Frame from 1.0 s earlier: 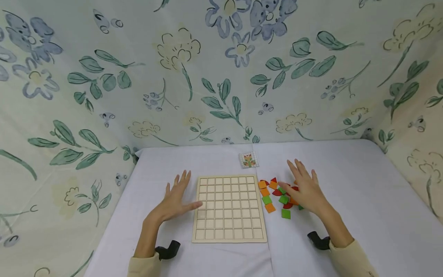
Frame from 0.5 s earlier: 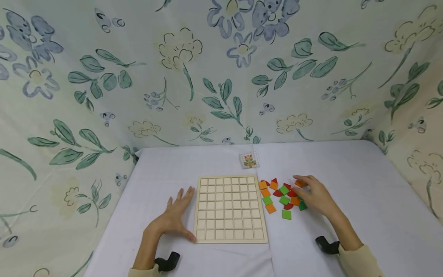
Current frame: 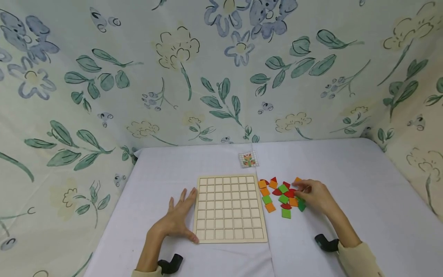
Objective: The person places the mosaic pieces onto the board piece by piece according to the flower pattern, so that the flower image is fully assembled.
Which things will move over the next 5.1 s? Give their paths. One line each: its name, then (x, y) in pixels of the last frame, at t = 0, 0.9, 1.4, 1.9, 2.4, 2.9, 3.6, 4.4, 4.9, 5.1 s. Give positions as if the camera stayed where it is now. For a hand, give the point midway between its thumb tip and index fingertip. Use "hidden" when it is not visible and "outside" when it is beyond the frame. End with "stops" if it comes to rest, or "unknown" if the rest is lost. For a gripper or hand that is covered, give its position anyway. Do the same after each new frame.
red quarter-circle mosaic tile: (293, 191) (293, 189) (294, 188) (295, 186) (273, 179) (243, 184) (235, 187) stops
right hand: (298, 191) (299, 191) (299, 190) (301, 188) (278, 180) (249, 185) (240, 188) (240, 189) (241, 186) (251, 180)

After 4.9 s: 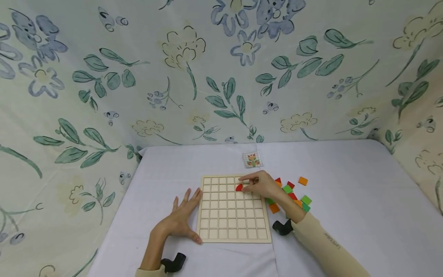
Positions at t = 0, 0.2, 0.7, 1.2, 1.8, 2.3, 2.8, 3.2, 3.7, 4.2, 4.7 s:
orange square mosaic tile: (303, 182) (303, 182) (303, 182) (303, 182) (302, 180) (304, 178) (298, 176) (289, 175) (262, 181) (246, 193) (243, 194)
right hand: (245, 186) (255, 181) (300, 175) (310, 181) (307, 182) (309, 180) (302, 177) (294, 176) (265, 183) (249, 195) (247, 196)

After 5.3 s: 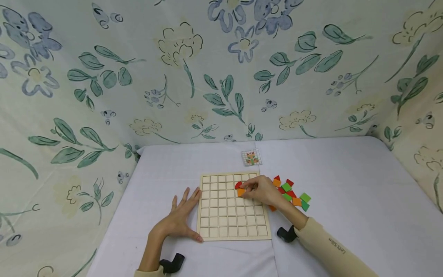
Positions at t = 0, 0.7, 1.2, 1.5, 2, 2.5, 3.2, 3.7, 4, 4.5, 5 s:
right hand: (245, 194) (244, 194) (252, 189) (274, 182) (292, 185) (292, 182) (283, 177) stops

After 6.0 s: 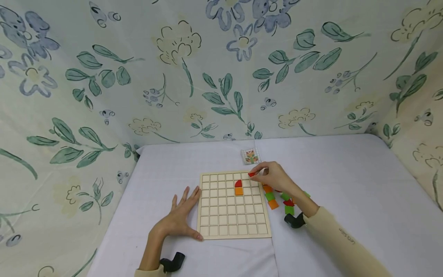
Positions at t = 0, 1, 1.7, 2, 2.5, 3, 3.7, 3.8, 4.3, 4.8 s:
red triangle mosaic tile: (251, 175) (229, 182) stops
right hand: (255, 177) (232, 185) (233, 184) (240, 179) (271, 177) (285, 188) (284, 190) (283, 189) (277, 190) (281, 192)

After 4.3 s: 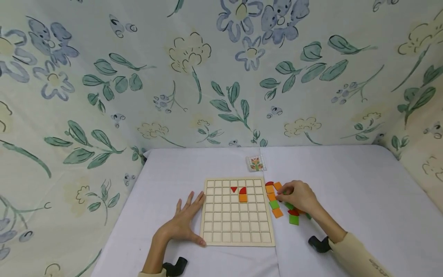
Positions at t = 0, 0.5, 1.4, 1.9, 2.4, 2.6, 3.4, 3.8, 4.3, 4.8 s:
red quarter-circle mosaic tile: (280, 195) (282, 197) (281, 196) (282, 195) (280, 193) (280, 192) (279, 191) (280, 190) (273, 187) (237, 188)
right hand: (282, 197) (285, 200) (286, 198) (288, 198) (286, 196) (285, 194) (282, 192) (283, 192) (276, 190) (238, 191)

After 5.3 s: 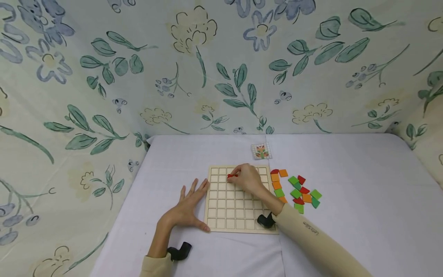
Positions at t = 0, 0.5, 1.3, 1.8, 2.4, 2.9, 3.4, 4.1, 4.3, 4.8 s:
orange square mosaic tile: (283, 173) (283, 173) (283, 173) (283, 173) (283, 173) (283, 173) (283, 173) (282, 174) (283, 172) (270, 171)
right hand: (232, 179) (233, 180) (233, 180) (233, 179) (266, 170) (292, 171) (291, 174) (289, 175) (290, 175) (275, 174)

